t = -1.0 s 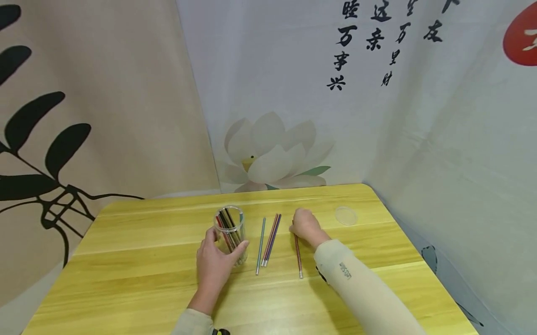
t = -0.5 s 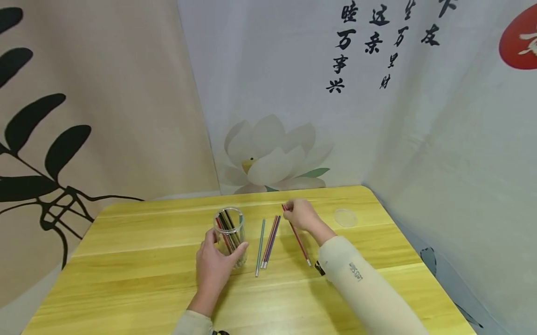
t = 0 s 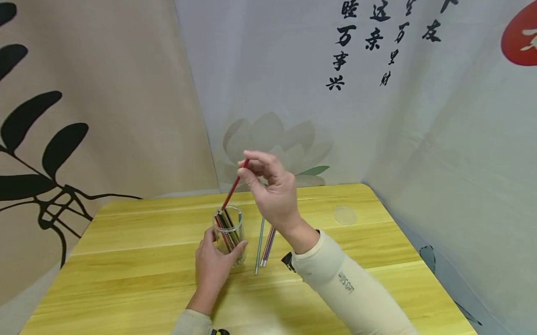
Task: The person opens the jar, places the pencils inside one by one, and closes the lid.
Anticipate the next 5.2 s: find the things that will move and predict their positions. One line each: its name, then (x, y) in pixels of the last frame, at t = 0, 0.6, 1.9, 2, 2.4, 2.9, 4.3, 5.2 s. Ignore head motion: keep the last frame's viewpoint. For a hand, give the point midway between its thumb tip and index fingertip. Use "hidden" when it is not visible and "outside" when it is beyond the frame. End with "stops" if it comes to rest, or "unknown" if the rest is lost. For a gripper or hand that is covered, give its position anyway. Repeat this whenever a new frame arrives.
dark red pencil: (234, 187) (223, 235) hidden hidden hidden hidden hidden hidden
dark blue pencil: (270, 245) (270, 245) (270, 245) (270, 245) (271, 241) (272, 244) (241, 191) (230, 231)
right hand: (237, 166) (206, 212) (232, 195) (250, 188) (273, 218) (273, 225) (238, 169) (222, 208)

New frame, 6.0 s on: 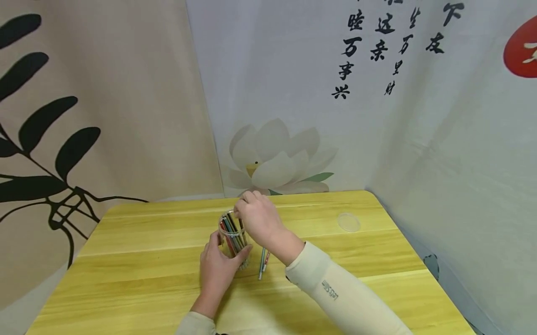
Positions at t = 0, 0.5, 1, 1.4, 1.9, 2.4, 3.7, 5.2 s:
red patterned pencil: (267, 258) (267, 258) (267, 258) (267, 258) (267, 258) (267, 258) (287, 239) (235, 240)
right hand: (231, 213) (229, 209) (228, 210) (230, 204) (226, 219) (237, 197) (269, 211) (226, 218)

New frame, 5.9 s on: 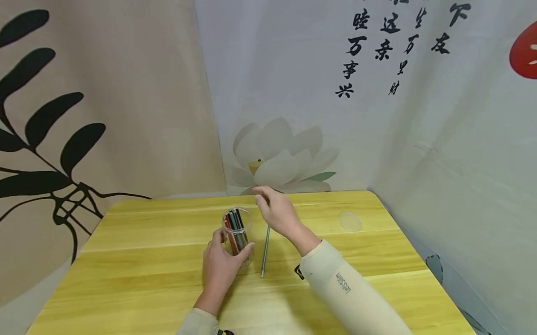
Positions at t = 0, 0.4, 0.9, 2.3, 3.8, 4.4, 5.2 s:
round clear plastic lid: (350, 221) (350, 221) (350, 221) (350, 221) hidden (326, 213) (234, 221)
teal pencil: (266, 249) (266, 250) (282, 253) (240, 235) hidden hidden hidden
right hand: (247, 198) (257, 231) (268, 243) (228, 217) (334, 212) (312, 208) (225, 225)

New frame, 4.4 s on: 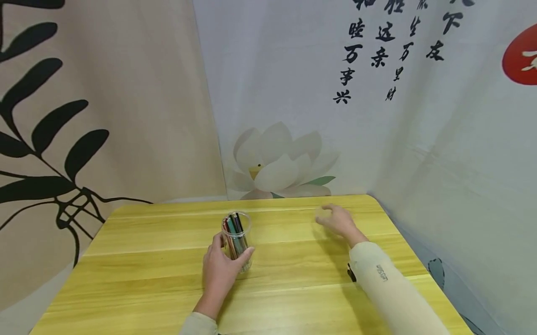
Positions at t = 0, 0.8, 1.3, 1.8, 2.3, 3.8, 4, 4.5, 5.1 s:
clear plastic pencil jar: (238, 241) (237, 244) (237, 245) (245, 242) (258, 241) (264, 246) stops
round clear plastic lid: (324, 216) (233, 223) (234, 223) (248, 227) (268, 225) (277, 228) (279, 230) (278, 226) (272, 226)
left hand: (235, 239) (235, 240) (235, 240) (247, 238) (255, 242) (254, 247) stops
right hand: (312, 212) (225, 228) (222, 226) (240, 231) (258, 228) (267, 228) (268, 232) (271, 233) (266, 230)

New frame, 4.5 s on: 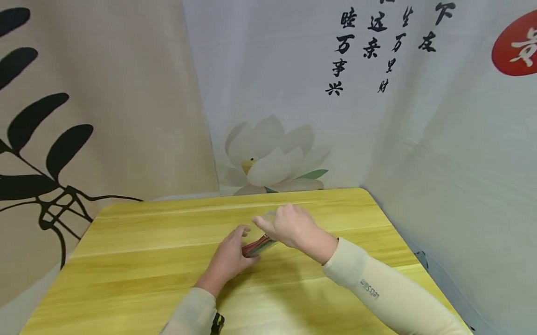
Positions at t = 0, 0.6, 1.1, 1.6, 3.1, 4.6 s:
round clear plastic lid: (272, 221) (266, 222) (265, 220) (277, 233) (276, 223) hidden

